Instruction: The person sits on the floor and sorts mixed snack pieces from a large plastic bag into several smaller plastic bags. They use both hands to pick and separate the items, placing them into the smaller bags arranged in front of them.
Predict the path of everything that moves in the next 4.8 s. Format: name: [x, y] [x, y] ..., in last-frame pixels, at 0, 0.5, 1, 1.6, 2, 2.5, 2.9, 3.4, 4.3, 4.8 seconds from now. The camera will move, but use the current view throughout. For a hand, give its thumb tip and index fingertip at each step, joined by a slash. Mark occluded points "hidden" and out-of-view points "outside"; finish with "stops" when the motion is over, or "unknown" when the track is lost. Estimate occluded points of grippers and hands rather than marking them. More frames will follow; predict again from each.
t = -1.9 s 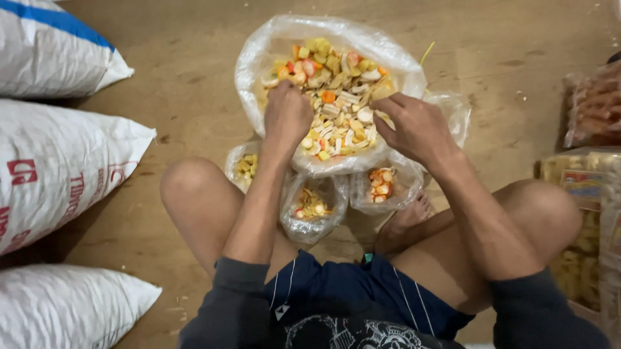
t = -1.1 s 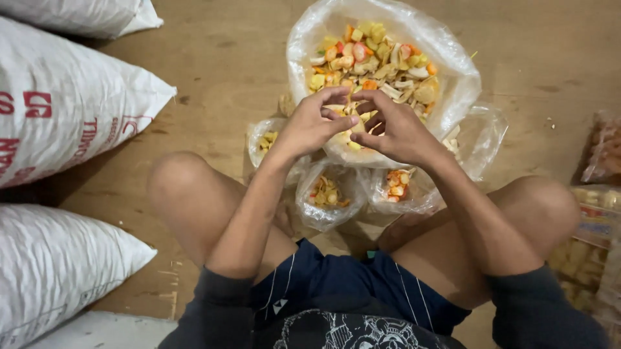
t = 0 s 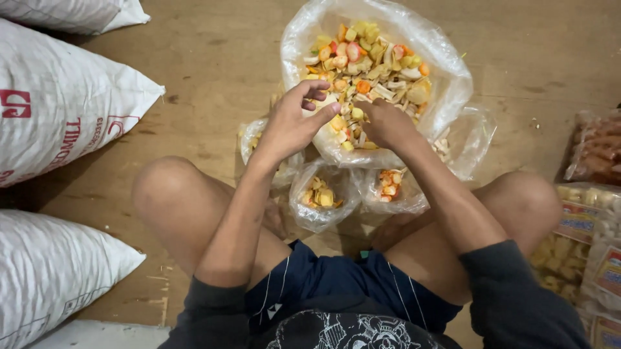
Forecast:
pale yellow round cracker: hidden hidden hidden hidden hidden hidden hidden [358, 104] [354, 101] [317, 114]
left hand: [337, 108]/[328, 86] [339, 105]/[332, 86] [345, 110]/[346, 92] [291, 148]/[278, 130] [321, 124]/[316, 110] [343, 133]/[343, 121] [338, 120]/[339, 106] [356, 117]/[359, 90] [356, 112]/[361, 88] [319, 130]/[319, 104]
right hand: [361, 127]/[354, 107] [360, 125]/[361, 110] [339, 122]/[346, 103] [396, 64]/[407, 57] [376, 130]/[368, 114] [372, 126]/[365, 115] [368, 114]/[365, 101] [364, 103]/[360, 94] [363, 104]/[361, 91] [399, 64]/[400, 51]

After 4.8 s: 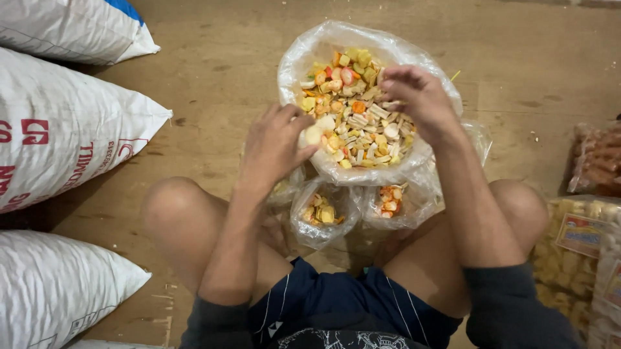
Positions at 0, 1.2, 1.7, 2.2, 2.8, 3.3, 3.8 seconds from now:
small white cracker piece: hidden hidden hidden hidden hidden [409, 121] [441, 140]
left hand: [314, 150]/[312, 126] [332, 134]/[334, 124] [361, 133]/[365, 111] [352, 131]/[353, 120] [359, 127]/[361, 129] [409, 129]/[406, 113] [403, 140]/[402, 122]
right hand: [386, 87]/[387, 75] [373, 125]/[379, 123] [380, 126]/[378, 117] [467, 153]/[465, 151] [460, 146]/[460, 138] [415, 136]/[414, 124] [441, 148]/[443, 136]

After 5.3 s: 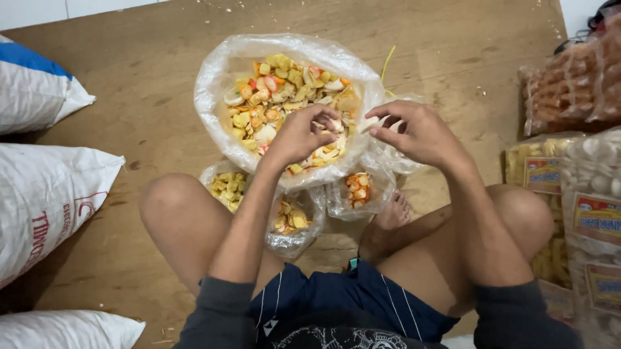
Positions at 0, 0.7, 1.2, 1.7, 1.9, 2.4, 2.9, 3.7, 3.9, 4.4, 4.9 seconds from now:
white round cracker: hidden hidden hidden [343, 130] [354, 125] [391, 122] hidden hidden hidden hidden hidden
white round cracker: hidden hidden hidden hidden hidden hidden hidden [326, 124] [326, 125] [389, 126] [388, 125]
left hand: [336, 142]/[339, 120] [313, 155]/[325, 131] [309, 151]/[323, 139] [336, 141]/[337, 110] [340, 138]/[338, 102] [306, 154]/[309, 144] [307, 154]/[308, 145] [336, 142]/[335, 116] [335, 143]/[333, 115] [303, 116]/[298, 94] [270, 133]/[267, 117]
right hand: [373, 133]/[366, 115] [403, 139]/[400, 119] [392, 134]/[389, 118] [347, 142]/[340, 122] [361, 134]/[355, 116] [418, 125]/[417, 104] [402, 119]/[400, 101] [345, 152]/[333, 124] [346, 152]/[334, 126] [394, 141]/[391, 114] [397, 133]/[398, 108]

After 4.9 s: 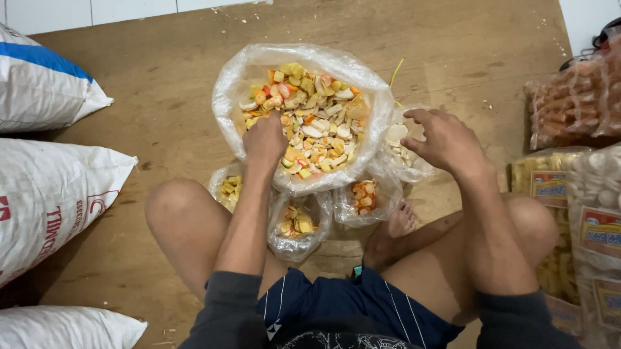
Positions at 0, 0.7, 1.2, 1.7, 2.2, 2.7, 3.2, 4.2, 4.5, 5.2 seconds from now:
white cracker piece: hidden hidden hidden [342, 128] [387, 126] [401, 134] hidden hidden hidden hidden
white oval cracker: hidden hidden hidden hidden hidden hidden [346, 134] [368, 130] [400, 133] hidden
left hand: [281, 138]/[279, 123] [285, 139]/[274, 118] [287, 135]/[274, 110] [341, 147]/[346, 116] [329, 132]/[332, 104] [328, 145]/[336, 134] [331, 160]/[340, 146] [337, 138]/[353, 128] [306, 148]/[311, 145] [313, 157]/[312, 148]
right hand: [406, 140]/[407, 117] [400, 140]/[399, 118] [377, 138]/[373, 123] [350, 150]/[344, 133] [391, 132]/[388, 123] [415, 128]/[416, 115] [390, 138]/[388, 126] [376, 140]/[372, 131] [419, 131]/[422, 115] [407, 129]/[407, 117]

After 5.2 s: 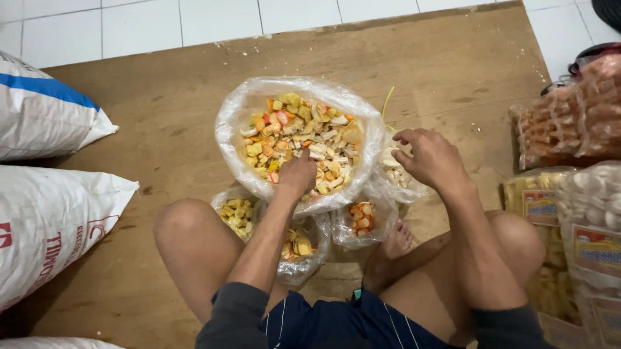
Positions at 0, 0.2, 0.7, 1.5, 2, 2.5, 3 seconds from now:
white cracker slice: hidden hidden hidden hidden hidden [338, 148] [394, 147]
left hand: [309, 180]/[308, 171] [310, 178]/[310, 167] [339, 168]/[350, 158] [317, 172]/[322, 162] [316, 174]/[315, 168] [327, 158]/[338, 154] [328, 168]/[342, 165]
right hand: [397, 152]/[396, 141] [388, 155]/[387, 143] [359, 163]/[353, 143] [402, 154]/[400, 143] [394, 157]/[392, 147] [368, 162]/[363, 145] [396, 155]/[397, 147]

